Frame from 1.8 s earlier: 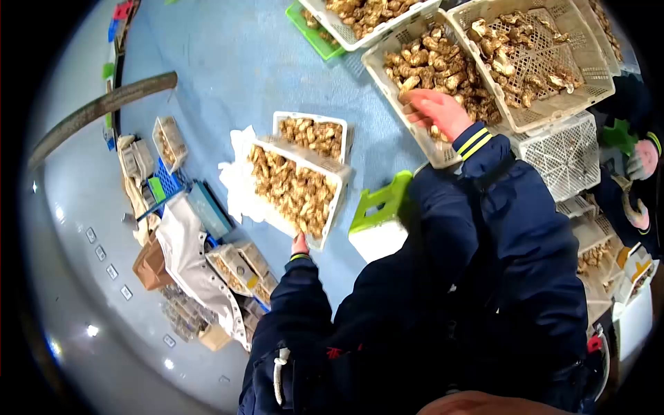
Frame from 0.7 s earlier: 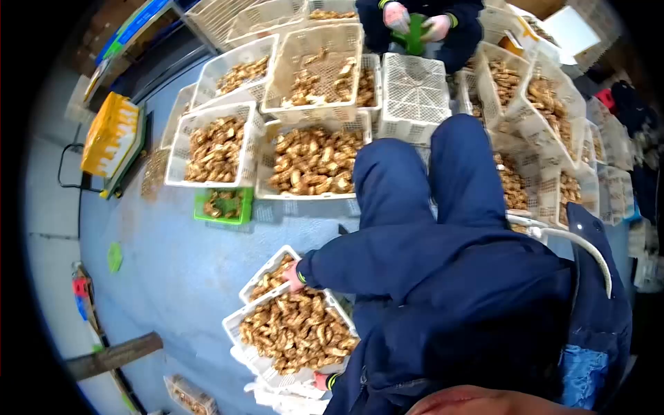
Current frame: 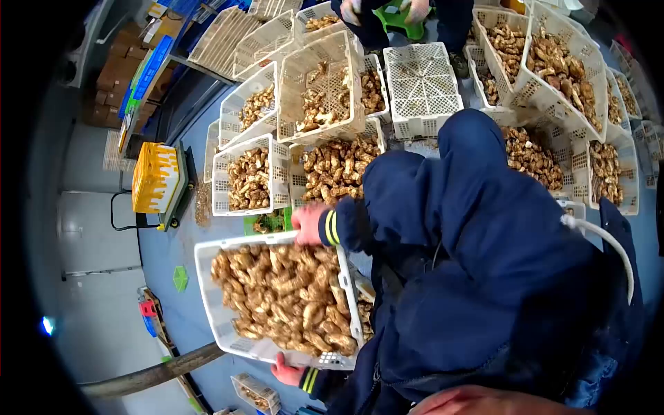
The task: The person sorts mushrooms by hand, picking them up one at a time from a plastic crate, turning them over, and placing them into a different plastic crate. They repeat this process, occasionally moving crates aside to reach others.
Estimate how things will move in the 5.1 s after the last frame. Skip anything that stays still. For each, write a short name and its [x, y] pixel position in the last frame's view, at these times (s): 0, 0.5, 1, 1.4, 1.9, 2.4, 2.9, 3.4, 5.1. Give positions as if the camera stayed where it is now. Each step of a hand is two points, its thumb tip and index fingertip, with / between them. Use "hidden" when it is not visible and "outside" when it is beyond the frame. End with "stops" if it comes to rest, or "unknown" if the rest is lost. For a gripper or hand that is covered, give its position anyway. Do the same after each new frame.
white plastic crate full of mushrooms: [282, 298] [347, 63] [424, 76] [420, 72] stops
beige plastic crate with a few mushrooms: [320, 88] [320, 88] [320, 88] [320, 88] [318, 89] [317, 95] [226, 226] [232, 289] [262, 261]
left hand: [280, 351]/[275, 352] [280, 80]/[274, 78] [381, 67]/[379, 70] [350, 95]/[356, 96] [308, 129]/[319, 134] [316, 150]/[311, 145] [256, 301]/[263, 291] [242, 298]/[254, 292] [256, 234]/[256, 229]
right hand: [299, 237]/[301, 228] [443, 35]/[447, 37] [482, 87]/[486, 87] [490, 74]/[488, 73] [407, 60]/[401, 65] [401, 77]/[396, 82] [424, 64]/[415, 67] [441, 55]/[433, 58] [396, 90]/[385, 79]

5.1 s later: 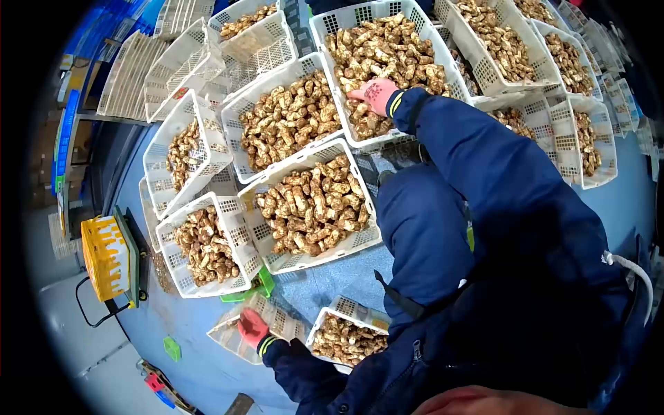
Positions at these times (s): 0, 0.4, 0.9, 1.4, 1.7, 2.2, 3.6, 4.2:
pale-stemmed mushroom: [359, 104] [413, 74] [457, 81] [410, 85] hidden hidden hidden hidden
left hand: [243, 317]/[240, 309] [302, 213]/[321, 186] [443, 94]/[465, 106] [409, 89]/[395, 81] [380, 90]/[381, 86] [389, 92]/[391, 86] [403, 97]/[413, 96] [397, 98]/[409, 94]
right hand: [368, 101]/[350, 89] [431, 65]/[399, 57] [477, 70]/[446, 55] [426, 90]/[412, 71] [430, 72]/[414, 79] [423, 72]/[416, 68] [385, 60]/[382, 63] [380, 59]/[379, 62]

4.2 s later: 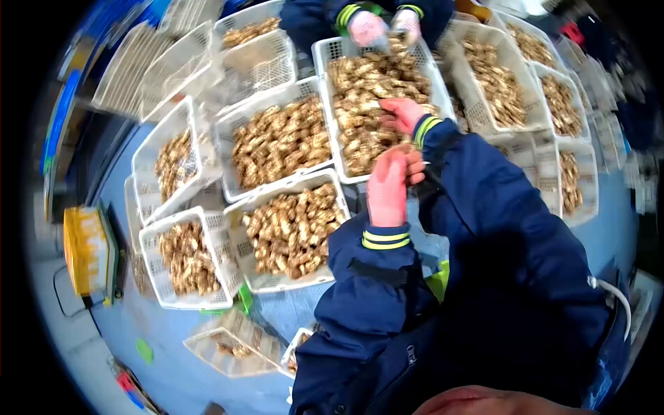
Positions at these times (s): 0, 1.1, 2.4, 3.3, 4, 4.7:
long thick mushroom: hidden hidden hidden hidden [349, 112] [371, 138]
left hand: [396, 150]/[406, 145] [357, 151]/[368, 142] [403, 138]/[411, 135] [382, 139]/[392, 133] [376, 137]/[385, 131] [364, 135]/[361, 127]
right hand: [380, 98]/[378, 100] [353, 91]/[349, 94] [388, 113]/[380, 117] [344, 116]/[348, 103] [347, 117]/[349, 104] [389, 127]/[370, 127]

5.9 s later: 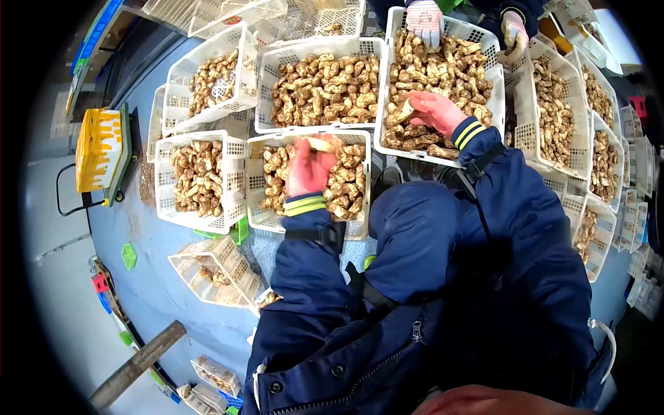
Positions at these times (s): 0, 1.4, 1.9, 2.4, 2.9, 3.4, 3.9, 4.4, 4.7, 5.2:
pale-stemmed mushroom with brown cap: [402, 113] [367, 119] [346, 117] [360, 116] [384, 109] [421, 86] [410, 102] [380, 134] [352, 116] hidden
left hand: [294, 134]/[310, 126] [371, 119]/[368, 105] [336, 116]/[339, 102] [362, 118]/[361, 107] [377, 113]/[383, 107] [373, 126]/[383, 121] [360, 127]/[373, 122] [361, 125]/[378, 119] [341, 101]/[349, 103] [333, 110]/[349, 104]
right hand: [414, 96]/[403, 95] [394, 135]/[391, 127] [390, 142]/[389, 129] [388, 135]/[392, 128] [394, 128]/[393, 97] [426, 92]/[408, 67] [420, 88]/[396, 84] [394, 121]/[379, 107] [422, 113]/[410, 108] [423, 114]/[420, 106]

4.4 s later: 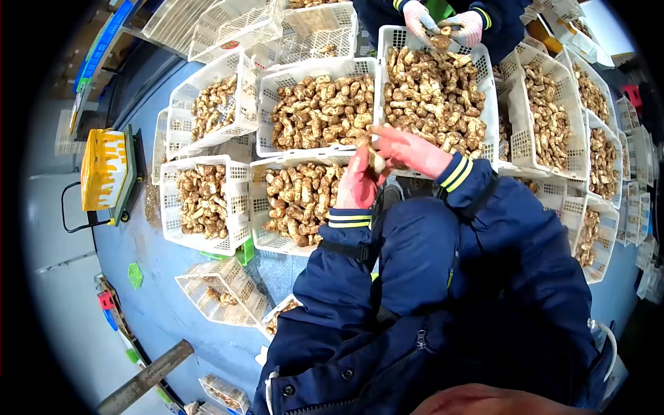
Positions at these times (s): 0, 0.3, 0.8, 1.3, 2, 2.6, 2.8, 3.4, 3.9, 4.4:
pale-stemmed mushroom with brown cap: [375, 156] [348, 139] hidden hidden hidden hidden hidden hidden hidden hidden
slender pale mushroom: hidden hidden hidden [415, 132] [383, 147] [388, 133] [386, 131] hidden hidden hidden
long mushroom with brown cap: hidden hidden hidden hidden hidden hidden hidden hidden [414, 100] [386, 126]
left hand: [357, 148]/[372, 141] [337, 124]/[345, 125] [330, 134]/[345, 127] [368, 153]/[372, 144] [378, 145]/[393, 150] [377, 142]/[393, 152] [376, 143]/[386, 155] [383, 151]/[391, 149] [384, 151]/[393, 151] [376, 130]/[379, 120]
right hand: [386, 143]/[373, 130] [415, 132]/[404, 128] [417, 133]/[414, 124] [417, 136]/[414, 124] [413, 118]/[404, 111] [398, 130]/[385, 113] [397, 134]/[383, 112] [446, 110]/[444, 103] [419, 104]/[415, 99] [410, 133]/[398, 107]

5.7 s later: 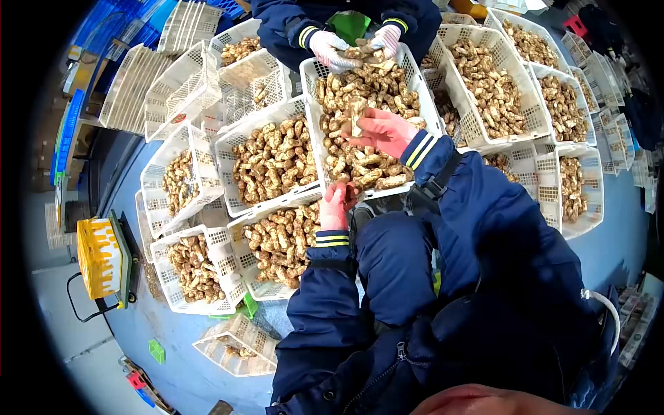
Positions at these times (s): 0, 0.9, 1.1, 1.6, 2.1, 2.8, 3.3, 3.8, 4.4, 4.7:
round-capped tan mushroom: hidden hidden hidden [336, 152] [322, 164] [421, 90] hidden hidden hidden hidden
stout tan mushroom: hidden hidden hidden hidden hidden hidden [366, 135] [348, 173] [330, 190] [333, 178]
left hand: [341, 181]/[345, 176] [334, 186]/[340, 181] [333, 182]/[338, 177] [315, 185]/[318, 178] [328, 175]/[331, 164] [328, 177]/[338, 167] [321, 193]/[329, 184] [348, 185]/[351, 176] [317, 193]/[336, 183] [329, 187]/[346, 182]
right hand: [364, 117]/[354, 112] [461, 26]/[455, 28] [431, 59]/[426, 63] [344, 158]/[336, 149] [334, 158]/[337, 174] [421, 99]/[400, 107] [372, 135]/[359, 130] [356, 168]/[328, 152] [346, 152]/[330, 143] [335, 171]/[327, 157]

